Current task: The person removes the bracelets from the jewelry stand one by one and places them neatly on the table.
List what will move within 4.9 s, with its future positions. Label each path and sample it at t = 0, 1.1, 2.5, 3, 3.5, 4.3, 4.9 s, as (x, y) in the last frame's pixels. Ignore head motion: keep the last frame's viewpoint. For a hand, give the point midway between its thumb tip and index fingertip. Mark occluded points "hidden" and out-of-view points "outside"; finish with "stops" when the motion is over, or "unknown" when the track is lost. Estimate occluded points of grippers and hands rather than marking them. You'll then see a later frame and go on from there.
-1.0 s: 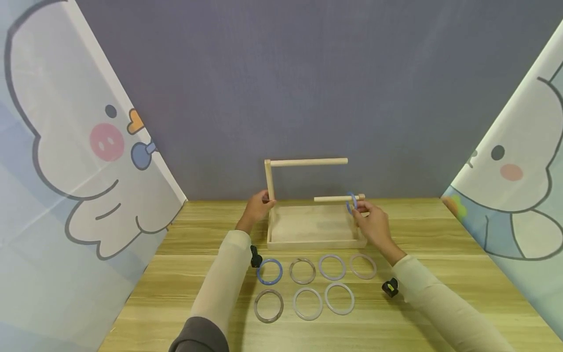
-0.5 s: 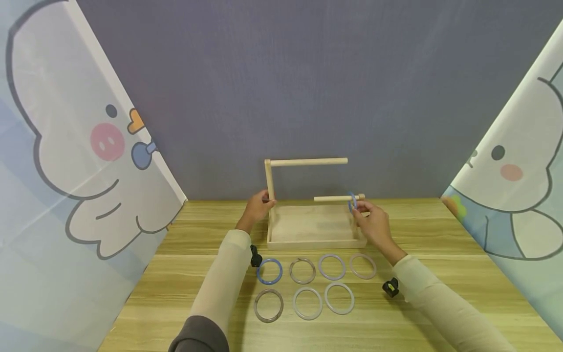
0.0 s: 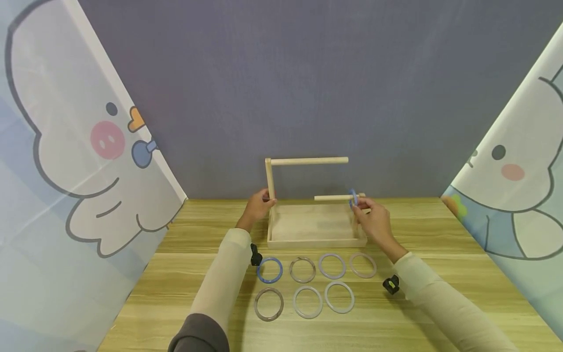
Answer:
blue bangle bracelet: (355, 200) (354, 198) (343, 198) (337, 198) (332, 198) (327, 199) (322, 200)
right hand: (357, 207) (356, 205) (344, 205) (338, 205) (332, 205) (327, 206) (321, 207)

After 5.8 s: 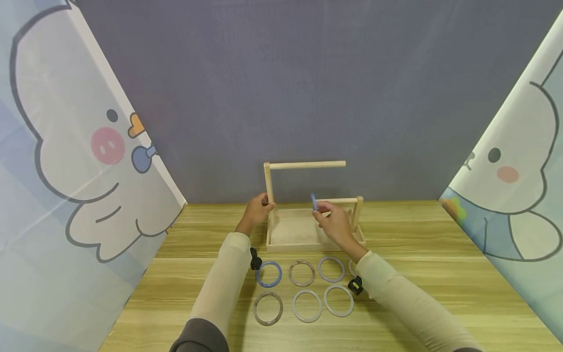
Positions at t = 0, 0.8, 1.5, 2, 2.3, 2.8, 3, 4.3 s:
blue bangle bracelet: (314, 204) (311, 208) (312, 212) (316, 217) (319, 219) (325, 225) (329, 229) (339, 245)
right hand: (313, 212) (310, 215) (312, 222) (314, 228) (317, 230) (322, 236) (326, 239) (340, 261)

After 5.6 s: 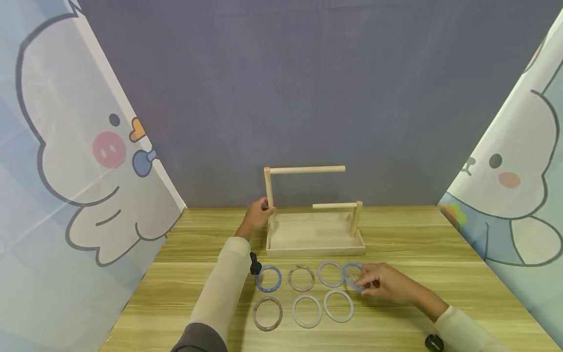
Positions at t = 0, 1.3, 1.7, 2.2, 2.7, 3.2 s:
blue bangle bracelet: (355, 277) (368, 301) stops
right hand: (361, 300) (377, 327) stops

